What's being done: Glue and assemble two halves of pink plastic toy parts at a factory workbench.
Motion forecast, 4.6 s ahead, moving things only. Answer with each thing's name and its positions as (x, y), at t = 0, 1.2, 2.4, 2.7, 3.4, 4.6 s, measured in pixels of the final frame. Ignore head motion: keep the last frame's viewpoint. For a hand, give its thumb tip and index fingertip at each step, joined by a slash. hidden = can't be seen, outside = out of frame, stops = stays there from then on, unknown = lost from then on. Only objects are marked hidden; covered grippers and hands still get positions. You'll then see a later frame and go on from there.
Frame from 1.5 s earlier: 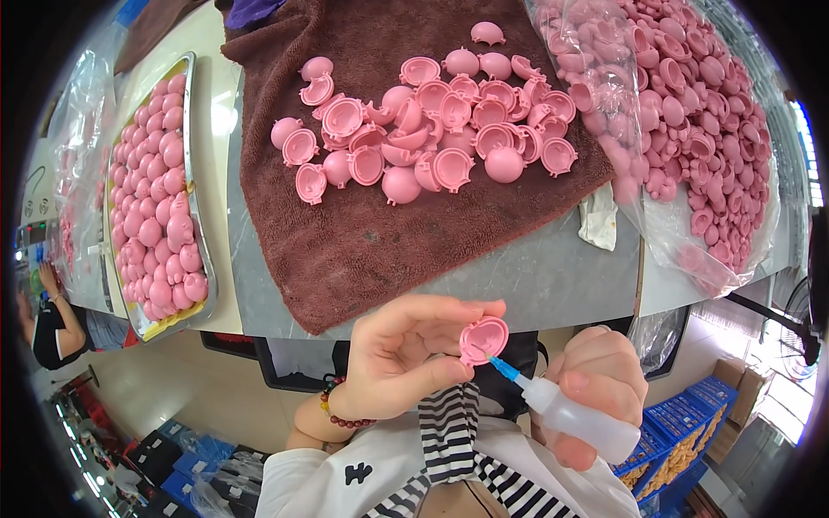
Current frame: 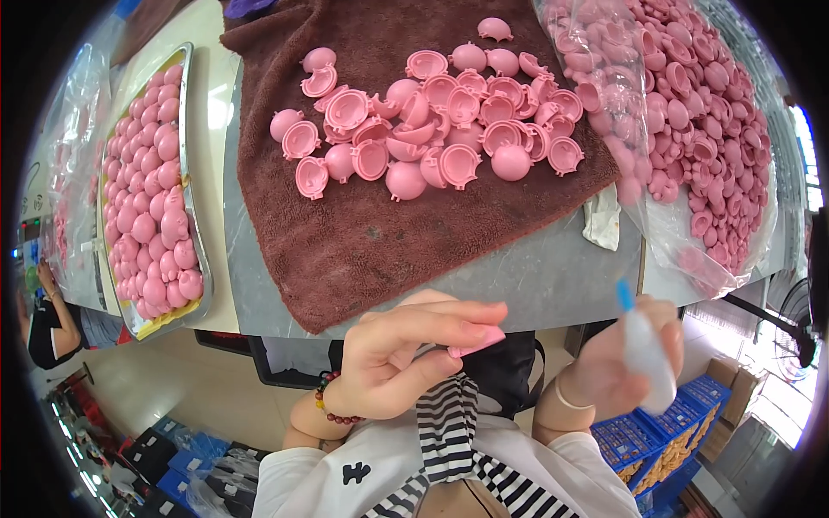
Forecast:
glue bottle with blue nozzle: (646, 356) (642, 227) stops
pink plastic half shell: (477, 341) (476, 332) (484, 348) (484, 337) (507, 348) (501, 361)
pink toy half with ears: hidden hidden (569, 287) (570, 292) (525, 344) (502, 374)
left hand: (456, 360)/(479, 329) (448, 352)/(476, 282) (460, 378)/(474, 309) (468, 374)/(477, 304) (500, 380)/(513, 315) (503, 397)/(509, 338)
right hand: (637, 399)/(676, 317) (703, 253)/(712, 244) (591, 302)/(591, 272) (572, 305)/(586, 280) (509, 352)/(529, 335) (502, 377)/(518, 374)

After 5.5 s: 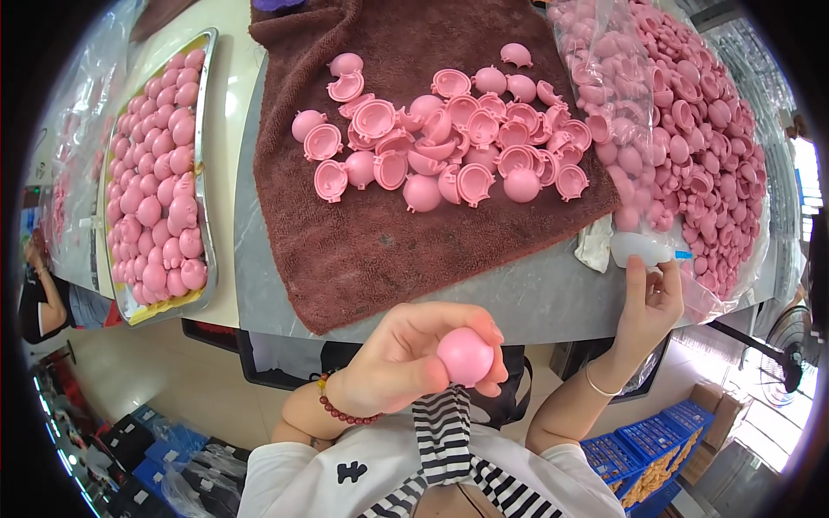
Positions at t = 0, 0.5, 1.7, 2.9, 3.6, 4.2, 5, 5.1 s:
glue bottle with blue nozzle: (644, 250) (641, 256) (593, 353) (582, 418) (590, 411) (586, 404) (640, 258) (638, 257)
pink plastic half shell: (464, 355) (204, 255) hidden hidden hidden hidden hidden hidden
pink toy half with ears: (466, 364) (208, 262) hidden hidden hidden hidden hidden hidden
pink plastic half shell: (330, 180) (330, 180) (489, 352) (490, 346) (486, 347) (479, 347) (474, 376) (469, 371)
left hand: (431, 372)/(490, 335) (230, 274)/(214, 243) (462, 374)/(480, 324) (462, 376)/(480, 312) (461, 379)/(476, 312) (464, 374)/(474, 319) (450, 374)/(486, 334) (444, 369)/(482, 325)
right hand: (632, 257)/(645, 255) (635, 260)/(646, 244) (583, 395)/(592, 308) (535, 476)/(554, 382) (559, 486)/(570, 374) (562, 484)/(567, 367) (644, 269)/(673, 250) (649, 272)/(679, 253)

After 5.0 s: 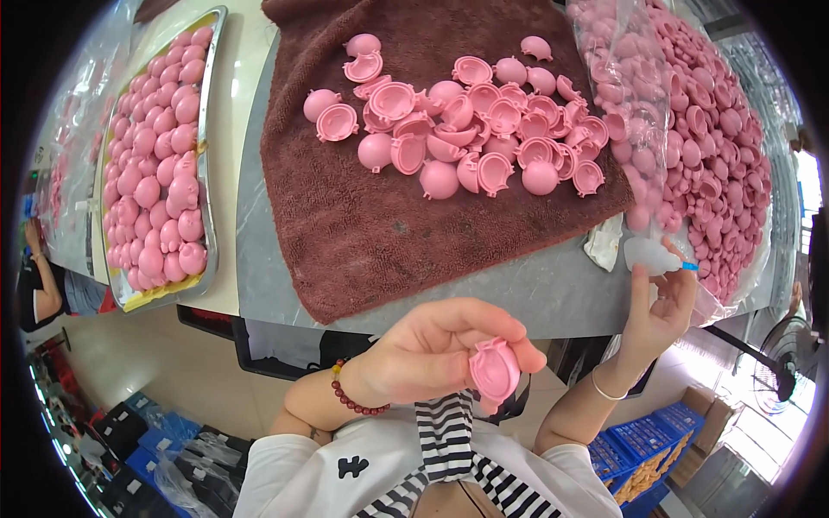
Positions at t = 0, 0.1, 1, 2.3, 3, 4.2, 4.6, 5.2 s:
glue bottle with blue nozzle: (653, 258) (651, 257) (654, 259) (654, 259) (654, 259) (647, 254) (665, 283) (649, 321)
pink plastic half shell: (494, 370) (490, 365) (488, 347) (512, 349) (511, 368) (468, 378) (142, 180) (164, 123)
pink toy half with ears: hidden hidden hidden (523, 351) (509, 378) (472, 386) (136, 189) hidden
pink plastic half shell: (337, 122) (337, 122) (337, 122) (337, 122) (337, 122) (337, 122) (337, 122) (368, 154)
left hand: (466, 367)/(504, 327) (460, 362)/(501, 317) (466, 360)/(494, 298) (499, 379)/(517, 328) (504, 389)/(521, 344) (452, 424)/(490, 366) (145, 190)/(135, 162) (343, 176)/(355, 157)
right hand: (653, 269)/(681, 252) (658, 272)/(687, 255) (711, 285)/(726, 271) (503, 368)/(539, 336) (505, 380)/(533, 374) (641, 265)/(653, 256) (666, 288)/(669, 266) (650, 333)/(647, 293)

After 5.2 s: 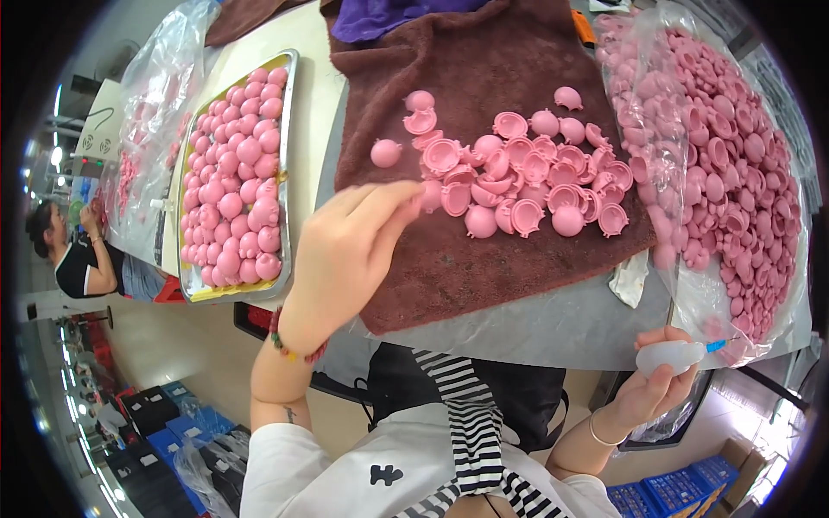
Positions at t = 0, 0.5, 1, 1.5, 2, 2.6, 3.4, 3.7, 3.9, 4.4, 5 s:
glue bottle with blue nozzle: (671, 356) (645, 379) (604, 420) (601, 415) (606, 407) (611, 404) (644, 394) (671, 304) (665, 295) stops
pink plastic half shell: (426, 196) (527, 357) (526, 358) (528, 360) (527, 363) (525, 363) (519, 359) (509, 369) (511, 370) (505, 357) (509, 365)
left hand: (405, 212)/(415, 198) (505, 375)/(532, 328) (505, 387)/(522, 332) (507, 390)/(526, 331) (506, 392)/(526, 335) (507, 394)/(526, 337) (505, 380)/(524, 338) (483, 380)/(511, 334) (484, 387)/(517, 333) (487, 380)/(511, 322) (486, 375)/(522, 328)
right hand: (667, 366)/(671, 329) (617, 448)/(644, 364) (560, 493)/(582, 400) (551, 476)/(579, 395) (569, 490)/(590, 387) (581, 487)/(597, 385) (619, 456)/(666, 378) (665, 314)/(693, 299) (662, 306)/(693, 292) (713, 294)/(728, 276) (726, 289)/(741, 273)

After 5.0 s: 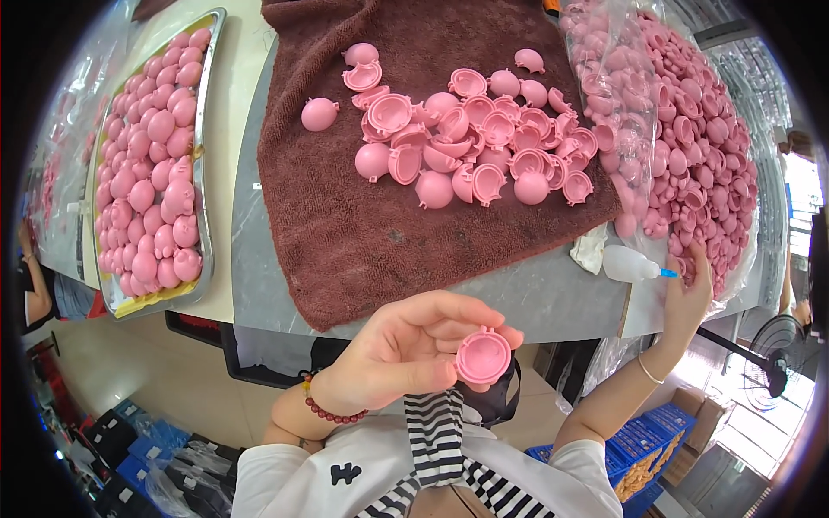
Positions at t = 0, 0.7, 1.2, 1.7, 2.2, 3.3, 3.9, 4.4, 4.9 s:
glue bottle with blue nozzle: (631, 264) (631, 264) (631, 264) (631, 264) (631, 264) (628, 263) (594, 296) (591, 327) (621, 263)
pink plastic half shell: (483, 356) (478, 353) (482, 335) (491, 353) (493, 356) (481, 365) (461, 353) (489, 330) (486, 338)
pink toy half with ears: hidden (561, 301) (529, 284) (507, 355) (498, 368) (484, 372) (465, 360) (490, 336) (486, 345)
crumpled white tissue: (588, 249) (588, 249) (588, 249) (588, 249) (588, 249) (588, 249) (581, 258) (547, 287) (541, 286)
left hand: (462, 372)/(489, 310) (445, 386)/(475, 313) (465, 373)/(478, 306) (479, 376)/(495, 328) (498, 409)/(507, 324) (453, 388)/(490, 343) (457, 409)/(479, 320) (504, 355)/(495, 308) (491, 360)/(486, 316)
right hand: (679, 255)/(694, 241) (562, 320)/(563, 310) (525, 303)/(558, 273) (496, 360)/(520, 329) (491, 374)/(519, 368) (626, 279)/(657, 261) (593, 295)/(605, 269) (614, 336)/(605, 299) (527, 320)/(550, 298)

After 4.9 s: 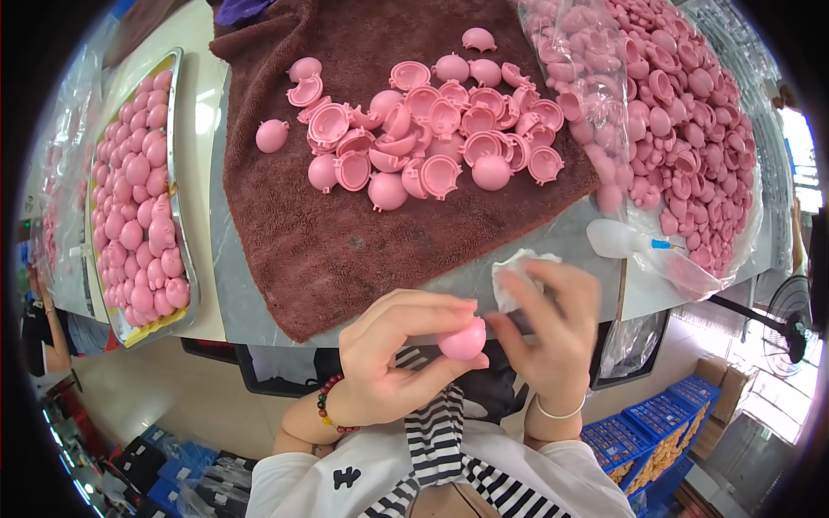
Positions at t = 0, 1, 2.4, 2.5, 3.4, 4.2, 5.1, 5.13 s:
glue bottle with blue nozzle: (618, 240) (618, 240) (618, 240) (618, 240) (618, 240) (602, 250) (592, 249) (589, 251)
pink plastic half shell: (461, 337) (440, 375) hidden hidden hidden hidden hidden hidden
pink toy half with ears: (462, 343) (444, 380) hidden hidden hidden hidden hidden hidden
crumpled white tissue: (517, 276) (537, 251) (558, 286) stops
pile of pink half shells: (425, 129) (425, 129) (425, 129) (425, 129) (440, 125) (442, 135) (436, 97) (435, 97)
left hand: (473, 358)/(456, 314) (458, 406)/(447, 353) (211, 68)/(202, 42) (358, 108)/(349, 36) (421, 195)/(369, 86) (399, 143)/(397, 77) (555, 200)/(557, 157) (555, 197)/(554, 155)
right hand: (512, 312)/(531, 287) (523, 286)/(532, 257) (633, 259)/(632, 256) (626, 260)/(623, 247) (598, 258)/(606, 223) (593, 266)/(605, 227) (589, 261)/(601, 209) (585, 264)/(597, 208)

